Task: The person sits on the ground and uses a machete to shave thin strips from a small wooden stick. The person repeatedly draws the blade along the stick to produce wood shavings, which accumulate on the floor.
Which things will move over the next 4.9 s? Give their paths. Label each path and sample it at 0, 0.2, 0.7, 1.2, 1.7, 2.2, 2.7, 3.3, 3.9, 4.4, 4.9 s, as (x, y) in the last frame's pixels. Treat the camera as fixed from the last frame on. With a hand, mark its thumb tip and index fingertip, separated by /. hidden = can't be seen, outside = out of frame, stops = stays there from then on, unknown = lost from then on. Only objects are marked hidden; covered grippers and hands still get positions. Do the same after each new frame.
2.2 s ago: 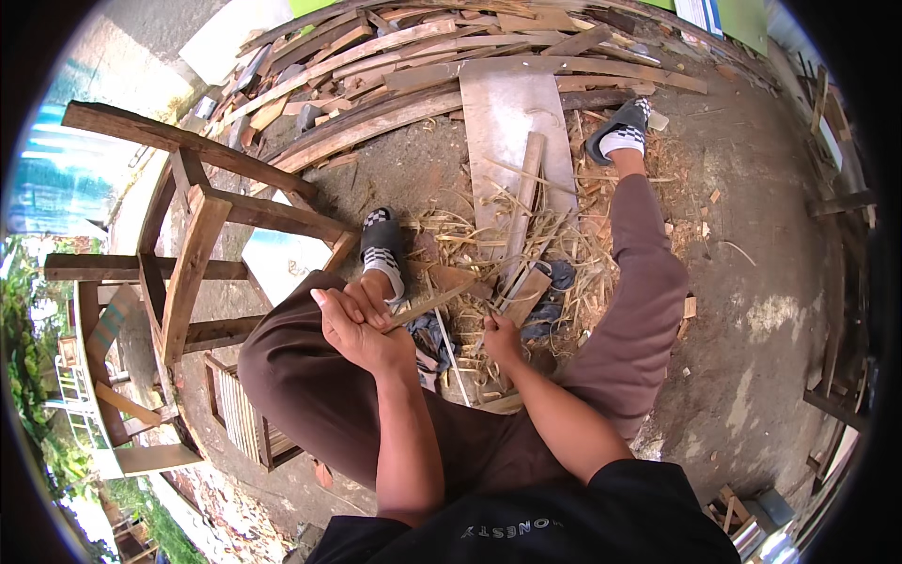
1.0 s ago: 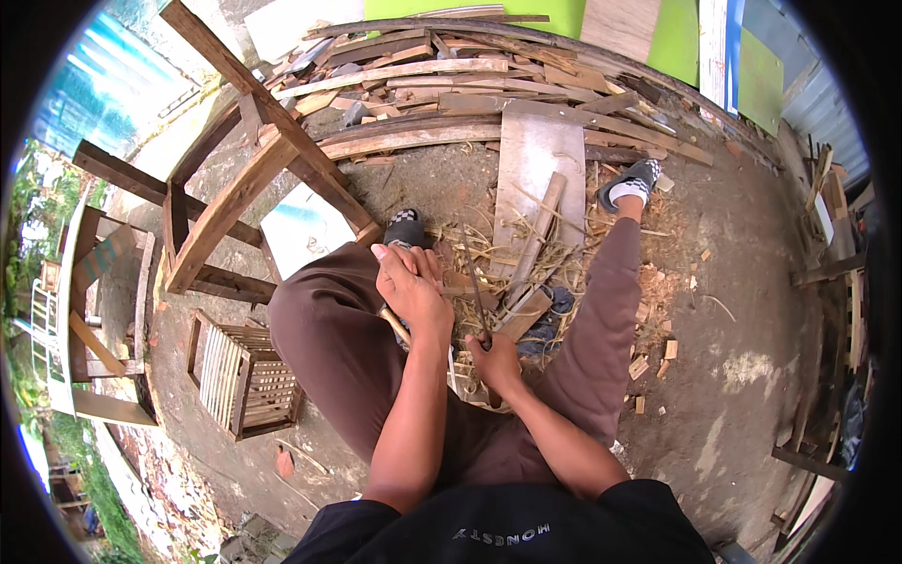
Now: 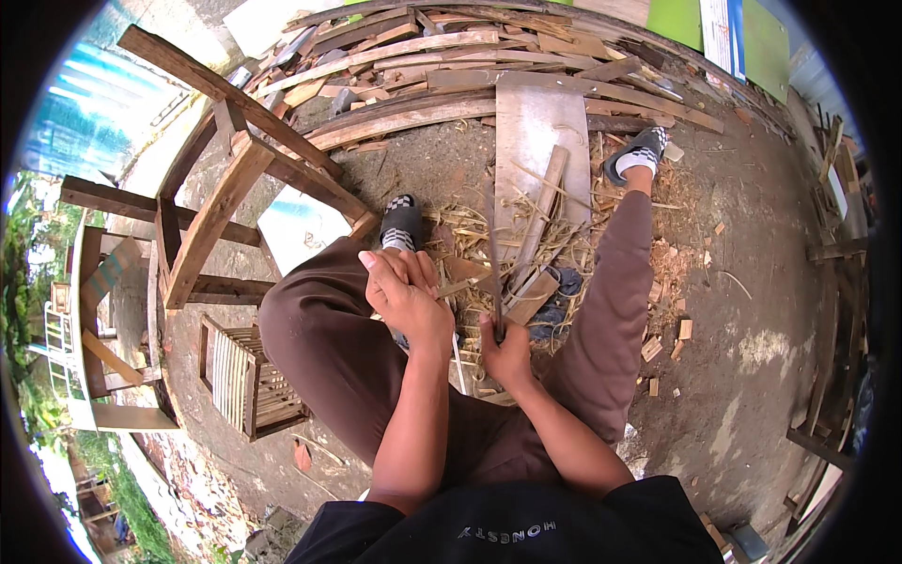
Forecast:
machete with dark blade: (495, 275) (483, 272) (501, 259) (477, 296) (466, 288) (465, 284) (474, 278) (477, 280) (493, 279) (497, 285) (499, 289)
thin flat wooden stick: (447, 290) (440, 293) (442, 290) (451, 287) (433, 287) (438, 291) (446, 278) (451, 271) (451, 290) (449, 295) (448, 301)
left hand: (362, 253)/(402, 281) (353, 258)/(391, 286) (357, 255)/(396, 284) (367, 247)/(407, 279) (343, 254)/(382, 280) (358, 260)/(396, 289) (366, 241)/(405, 269) (371, 231)/(410, 262) (452, 168)/(451, 212) (472, 173)/(469, 195) (436, 182)/(449, 232)
right hand: (478, 320)/(489, 337) (480, 314)/(485, 327) (482, 311)/(490, 330) (479, 332)/(486, 347) (473, 329)/(487, 344) (474, 321)/(485, 335) (482, 318)/(491, 329) (481, 320)/(490, 329) (494, 316)/(504, 324) (487, 311)/(501, 326) (494, 319)/(503, 318)

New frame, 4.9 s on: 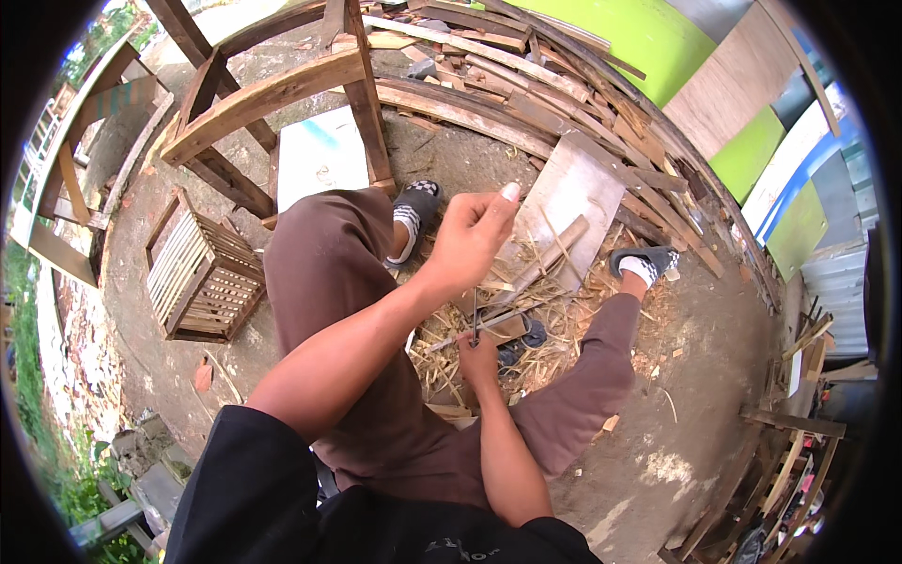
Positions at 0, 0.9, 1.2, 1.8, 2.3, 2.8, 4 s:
machete with dark blade: (475, 310) (441, 292) (447, 295) (453, 286) (447, 278) (444, 282) (440, 264)
thin flat wooden stick: (462, 300) hidden hidden hidden (446, 263) hidden (451, 264)
left hand: (512, 193)/(494, 240) (441, 182)/(435, 233) (433, 166)/(428, 218) (433, 164)/(429, 214) (435, 161)/(431, 211) (437, 159)/(433, 208) (424, 177)/(417, 228)
right hand: (459, 334)/(465, 337) (443, 330)/(448, 303) (458, 324)/(457, 305) (461, 325)/(467, 304) (447, 327)/(450, 300) stops

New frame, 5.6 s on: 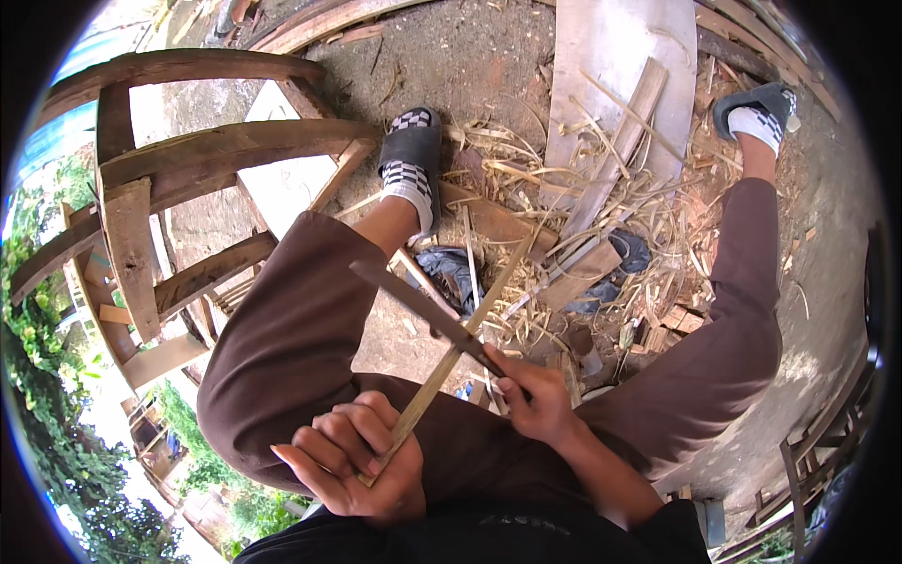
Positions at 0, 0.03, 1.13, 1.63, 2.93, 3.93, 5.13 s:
machete with dark blade: (437, 319) (434, 317) (433, 327) (461, 290) (482, 261) (488, 259) (524, 260)
thin flat wooden stick: (445, 364) (442, 364) (442, 358) (442, 354) (453, 351) (458, 351) (465, 355)
left hand: (264, 442)/(335, 472) (262, 441)/(333, 472) (258, 426)/(320, 456) (257, 425)/(323, 455) (259, 426)/(327, 457) (262, 425)/(330, 458) (270, 434)/(339, 461)
right hand: (495, 388)/(482, 359) (495, 385)/(482, 358) (488, 371)/(477, 338) (502, 351)/(496, 319) (515, 329)/(509, 299) (523, 314)/(517, 286) (533, 299)/(531, 277)

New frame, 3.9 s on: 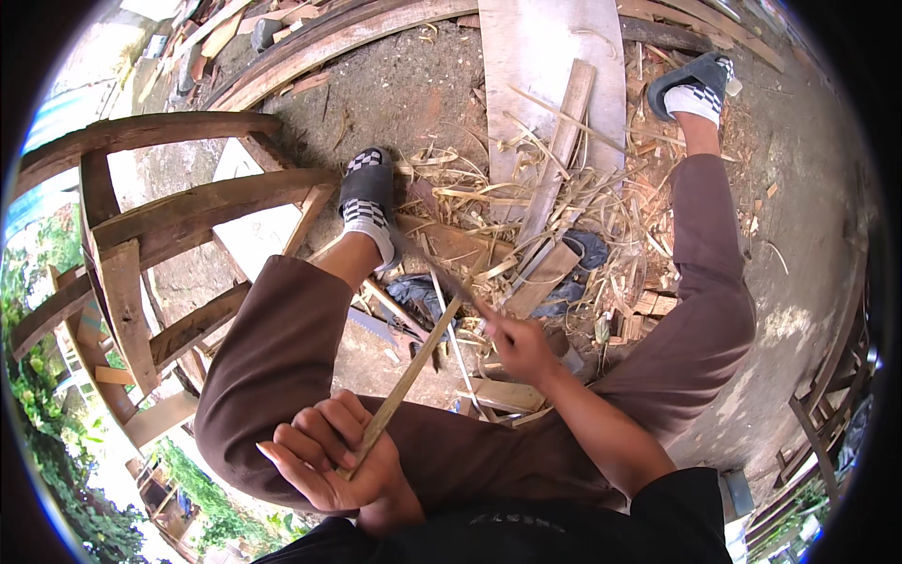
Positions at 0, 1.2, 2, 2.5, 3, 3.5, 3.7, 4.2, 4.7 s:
machete with dark blade: (451, 281) (487, 277) (490, 262) (501, 272) (485, 289) (469, 306) (475, 292) (467, 312) (505, 273)
thin flat wooden stick: (417, 362) (423, 365) (429, 368) (430, 432) (420, 437) (398, 426) (399, 418) (395, 408) (390, 396)
left hand: (255, 442)/(318, 468) (262, 447)/(325, 470) (261, 445)/(325, 469) (298, 407)/(356, 432) (258, 362)/(324, 399) (249, 369)/(305, 400) (253, 364)/(308, 395) (244, 354)/(302, 382) (249, 344)/(308, 373)
right hand: (492, 327)/(482, 302) (500, 312)/(497, 292) (505, 303)/(505, 284) (505, 307)/(519, 283) (508, 328)/(512, 307) (508, 354)/(514, 333) (512, 348)/(517, 329) (495, 352)/(498, 327) (524, 305)/(523, 319)

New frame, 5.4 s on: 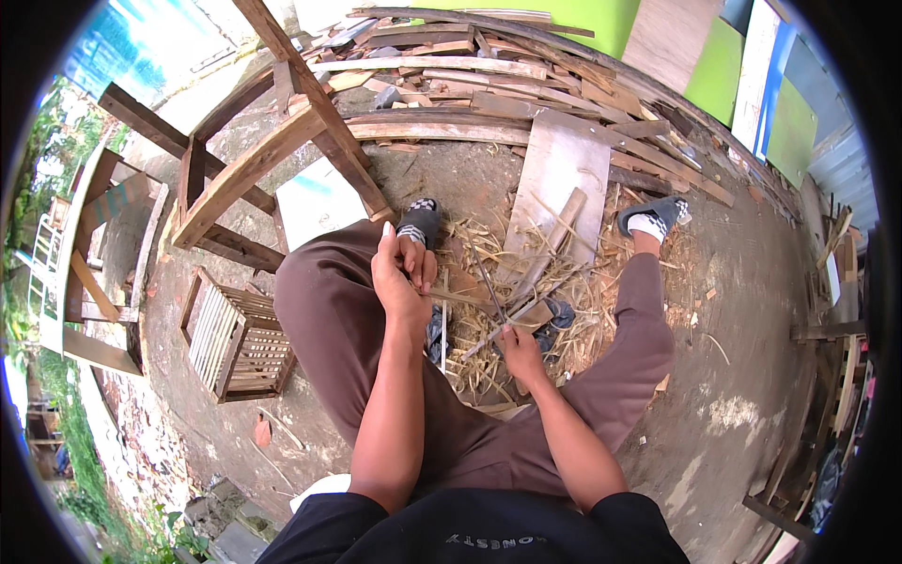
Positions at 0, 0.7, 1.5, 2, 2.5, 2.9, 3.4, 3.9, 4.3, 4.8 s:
machete with dark blade: (495, 300) (473, 315) (472, 304) (467, 310) (458, 294) (462, 287) (461, 287) (464, 285) (483, 301) (485, 318)
thin flat wooden stick: (448, 296) (461, 300) (466, 297) (467, 294) hidden hidden hidden (482, 282) (480, 280) (484, 273)
left hand: (384, 227)/(403, 269) (417, 240)/(432, 290) (405, 245)/(427, 290) (412, 241)/(434, 283) (427, 235)/(448, 278) (425, 233)/(445, 275) (424, 237)/(441, 274) (422, 234)/(440, 275) (421, 231)/(440, 268) (418, 227)/(438, 265)
right hand: (502, 330)/(503, 334) (471, 368)/(484, 368) (471, 355)/(478, 361) (470, 350)/(479, 351) (471, 344)/(478, 349) (469, 343)/(478, 348) (466, 341)/(475, 347) (470, 337)/(478, 342) (486, 342)/(489, 343) (488, 347)/(494, 350)

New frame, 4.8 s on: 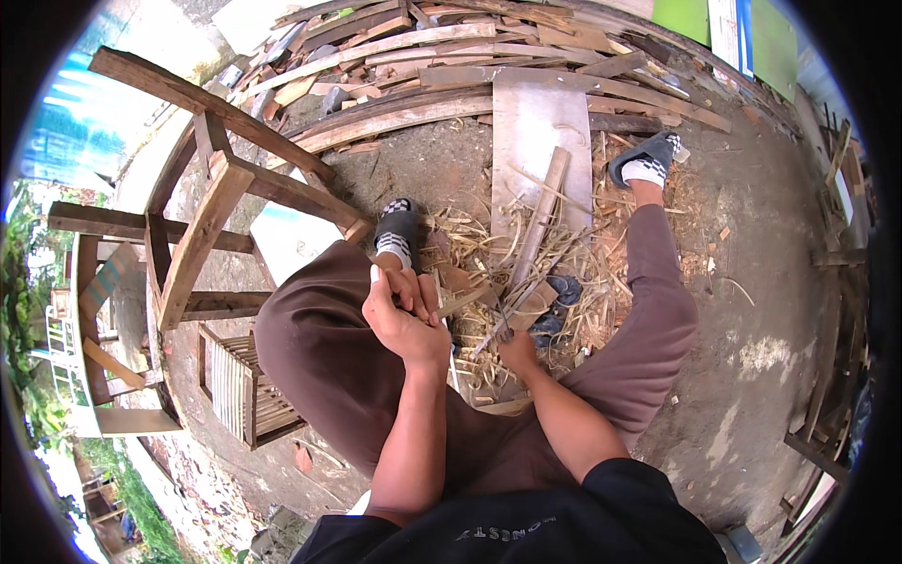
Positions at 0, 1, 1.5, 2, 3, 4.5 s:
machete with dark blade: (490, 307) (454, 295) (457, 289) (452, 290) (465, 293) (471, 294)
thin flat wooden stick: (457, 303) (435, 302) (436, 298) (449, 300) (433, 305) (430, 293)
left hand: (369, 270)/(402, 306) (352, 268)/(387, 309) (345, 271)/(381, 310) (379, 268)/(404, 312) (352, 265)/(382, 305) (342, 257)/(369, 298)
right hand: (499, 338)/(506, 339) (477, 341)/(484, 344) stops

